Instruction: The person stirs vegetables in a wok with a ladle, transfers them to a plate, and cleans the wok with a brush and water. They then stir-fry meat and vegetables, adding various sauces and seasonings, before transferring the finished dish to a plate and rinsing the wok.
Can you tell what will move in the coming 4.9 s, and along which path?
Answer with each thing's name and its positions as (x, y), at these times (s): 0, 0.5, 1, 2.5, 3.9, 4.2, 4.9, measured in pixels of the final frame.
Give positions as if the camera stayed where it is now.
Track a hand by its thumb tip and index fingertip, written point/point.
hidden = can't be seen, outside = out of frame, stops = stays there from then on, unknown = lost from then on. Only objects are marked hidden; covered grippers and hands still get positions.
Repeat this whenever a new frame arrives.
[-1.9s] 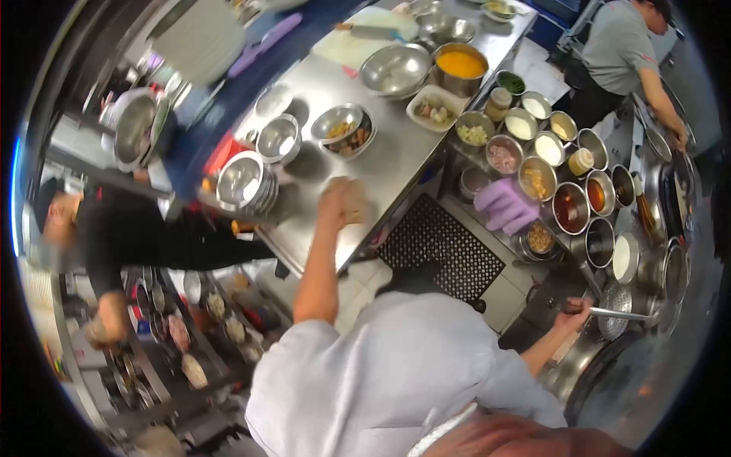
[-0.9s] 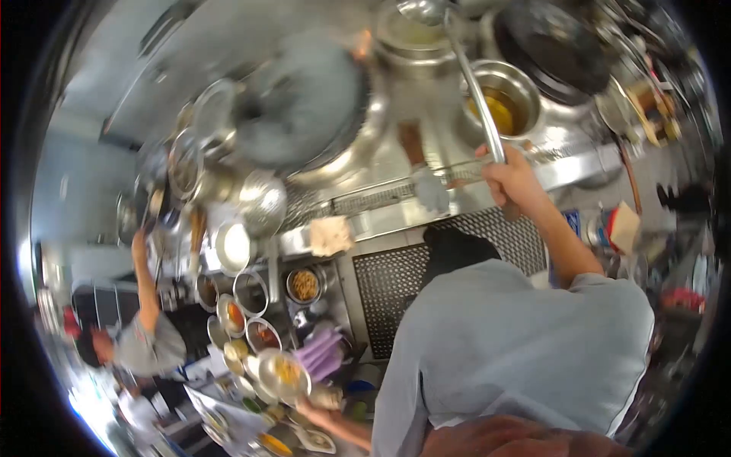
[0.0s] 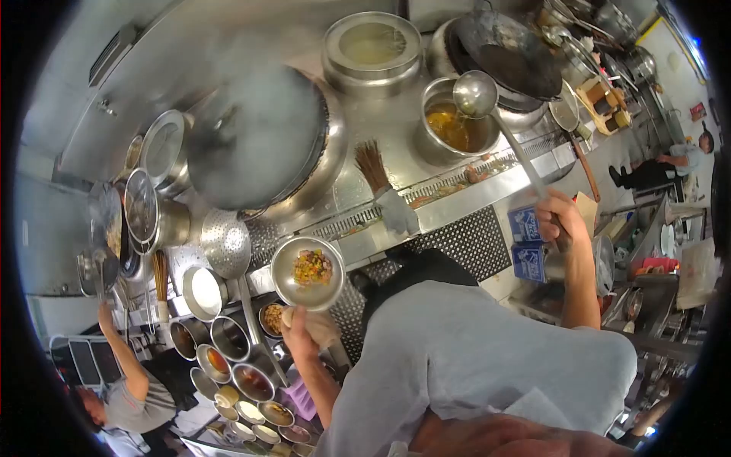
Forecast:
long steel ladle: (509, 139) (372, 138) (349, 110) (316, 147) (322, 128) (258, 217) (254, 372)
beige cloth: (321, 329) (312, 336) (327, 366) (255, 178) (299, 371) (420, 439) (414, 430)
small steel bowl: (307, 273) (297, 288) (298, 323) (258, 143) (246, 354) outside outside
left hand: (300, 307)/(298, 303) (296, 318)/(294, 315) (302, 354)/(301, 349) (241, 159)/(243, 159) (273, 377)/(273, 372) (412, 453)/(409, 447) (409, 445)/(402, 432)
right hand: (543, 203)/(530, 194) (443, 199)/(422, 186) (375, 165)/(376, 150) (363, 207)/(348, 195) (370, 166)/(360, 148) (344, 235)/(324, 232) (289, 361)/(286, 358)

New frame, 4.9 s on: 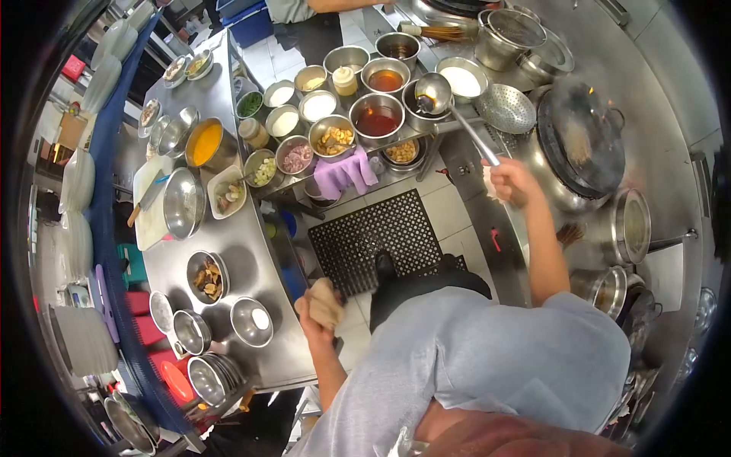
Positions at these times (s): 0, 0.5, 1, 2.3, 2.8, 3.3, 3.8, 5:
long steel ladle: (466, 128) (496, 125) (595, 163) (477, 117) (369, 116) (347, 74) (344, 57) (269, 178)
beige cloth: (324, 303) (382, 286) (497, 258) (469, 136) (361, 141) (343, 91) (345, 68) (281, 205)
left hand: (302, 299)/(315, 288) (365, 282)/(378, 275) (501, 257)/(493, 248) (471, 144)/(473, 129) (365, 143)/(368, 134) (347, 88)/(351, 87) (347, 66)/(352, 72) (283, 204)/(276, 201)
right hand: (494, 170)/(487, 165) (510, 172)/(503, 167) (595, 221)/(587, 203) (430, 207)/(427, 206) (396, 46)/(406, 50) (411, 49)/(413, 50) (422, 52)/(421, 58) (310, 66)/(312, 65)

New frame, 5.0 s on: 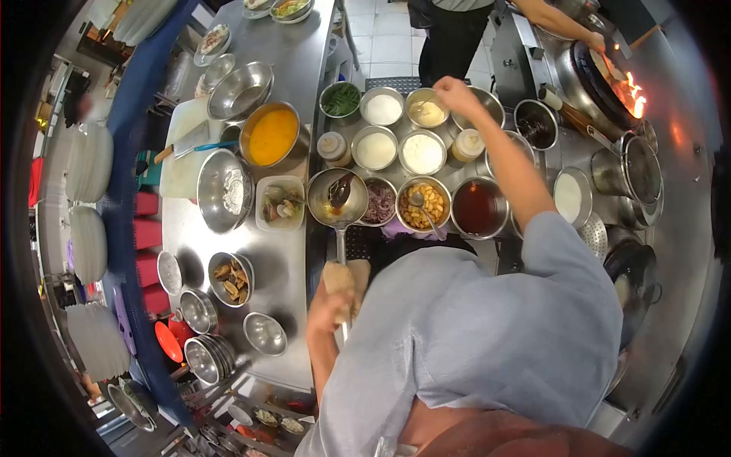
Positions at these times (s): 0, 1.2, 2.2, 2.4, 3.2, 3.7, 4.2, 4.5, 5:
long steel ladle: (340, 242) (362, 227) (358, 235) (365, 229) (353, 233) (337, 249) (324, 241) (315, 246) (347, 236)
beige cloth: (345, 283) (362, 265) (358, 270) (363, 261) (357, 266) (344, 279) (331, 273) (325, 277) (351, 271)
grey-lidded seasoning shaker: (333, 149) (333, 149) (333, 149) (333, 149) (333, 149) (311, 152) (308, 129) (317, 138) (331, 150)
small metal seasoning spoon: (432, 102) (428, 106) (431, 140) (408, 138) (389, 140) (387, 142) stops
left hand: (350, 293)/(339, 266) (368, 273)/(357, 250) (366, 275)/(359, 254) (369, 272)/(363, 250) (363, 278)/(356, 256) (349, 289)/(341, 268) (339, 281)/(332, 258) (331, 285)/(323, 259) (360, 279)/(355, 253)
right hand: (436, 96)/(438, 95) (447, 94)/(445, 97) (451, 118)/(448, 121) (433, 113)/(430, 116) (401, 125)/(398, 120) (319, 164)/(305, 134) (318, 140)/(302, 146) (327, 154)/(314, 122) (464, 160)/(477, 123)

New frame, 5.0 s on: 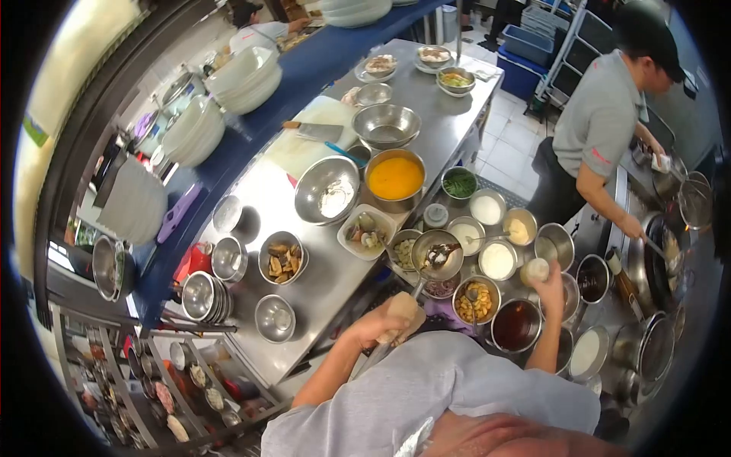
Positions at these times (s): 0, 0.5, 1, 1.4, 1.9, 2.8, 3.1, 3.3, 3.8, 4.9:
long steel ladle: (418, 288) (442, 285) (439, 275) (440, 280) (427, 304) (375, 328) (384, 326) (370, 326) (348, 336) outside
beige cloth: (403, 315) (425, 310) (414, 292) (415, 294) (405, 329) (357, 347) (365, 343) (351, 345) (339, 356) (516, 451)
squeeze bottle of amber liquid: (535, 272) (570, 251) (556, 277) (568, 296) (536, 276) stops
metal serving spoon: (474, 304) (474, 304) (474, 304) (474, 304) (474, 304) (468, 308) (473, 309) (458, 296) hidden hidden
left hand: (409, 324)/(412, 304) (429, 318)/(432, 297) (415, 302)/(427, 286) (415, 305)/(428, 290) (405, 342)/(412, 317) (356, 354)/(366, 336) (362, 353)/(374, 337) (350, 355)/(362, 337) (340, 368)/(343, 345) (531, 445)/(523, 451)
right hand: (528, 281)/(551, 257) (552, 270)/(584, 233) (520, 292)/(528, 279) (525, 307)/(538, 285) (532, 283)/(553, 270) (475, 320)/(476, 327) (481, 321)/(488, 322) (457, 293)/(464, 282) (408, 258)/(407, 249) outside

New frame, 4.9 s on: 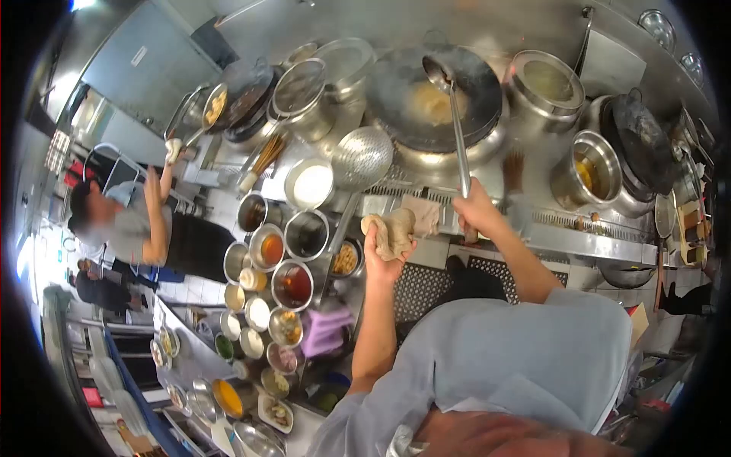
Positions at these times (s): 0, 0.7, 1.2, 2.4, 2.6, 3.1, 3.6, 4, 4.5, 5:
long steel ladle: (458, 131) (469, 119) (450, 132) (448, 123) (452, 126) (479, 105) (419, 123) (331, 198) (321, 219) (313, 221)
beige cloth: (389, 232) (414, 133) (413, 137) (411, 135) (411, 134) (413, 135) (374, 237) (281, 222) (288, 214) (294, 210)
left hand: (370, 225)/(394, 218) (422, 131)/(419, 133) (422, 134)/(408, 137) (420, 133)/(406, 135) (420, 132)/(406, 133) (423, 133)/(414, 136) (367, 227)/(363, 220) (267, 213)/(277, 210) (277, 201)/(282, 201) (282, 199)/(288, 199)
right hand: (455, 202)/(453, 196) (489, 163)/(486, 149) (468, 145)/(455, 146) (468, 156)/(466, 134) (494, 176)/(483, 146) (499, 153)/(491, 139) (460, 185)/(445, 167) (372, 240)/(364, 227) (347, 265)/(347, 247) (340, 254)/(339, 244)

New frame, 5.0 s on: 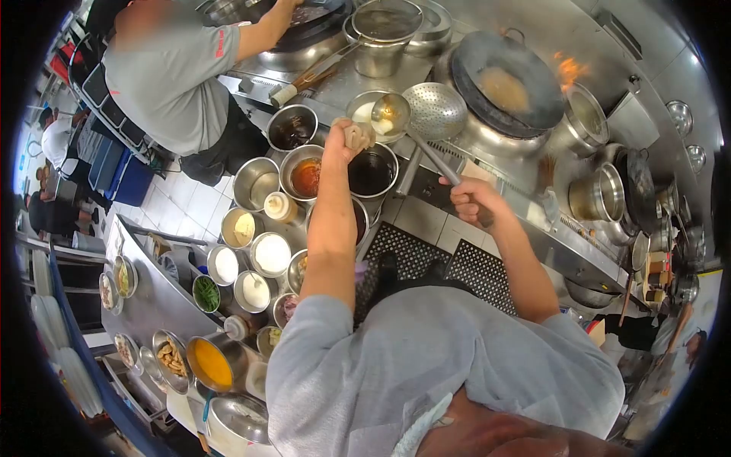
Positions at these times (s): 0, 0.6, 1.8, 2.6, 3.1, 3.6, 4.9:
long steel ladle: (426, 150) (457, 132) (632, 169) (559, 113) (557, 128) (554, 112) (548, 129)
beige cloth: (359, 136) (402, 187) hidden (423, 308) (419, 318) (410, 305) (393, 311)
left hand: (349, 120)/(356, 122) (380, 181)/(405, 177) (392, 8)/(399, 12) (284, 259)/(287, 246) (334, 300)/(333, 289) (373, 304)/(371, 295) (407, 312)/(404, 307)
right hand: (457, 193)/(446, 183) (491, 186)/(472, 172) (626, 210)/(621, 195) (560, 142)/(558, 140) (566, 159)/(558, 149) (561, 148)/(554, 136) (560, 145)/(551, 141)

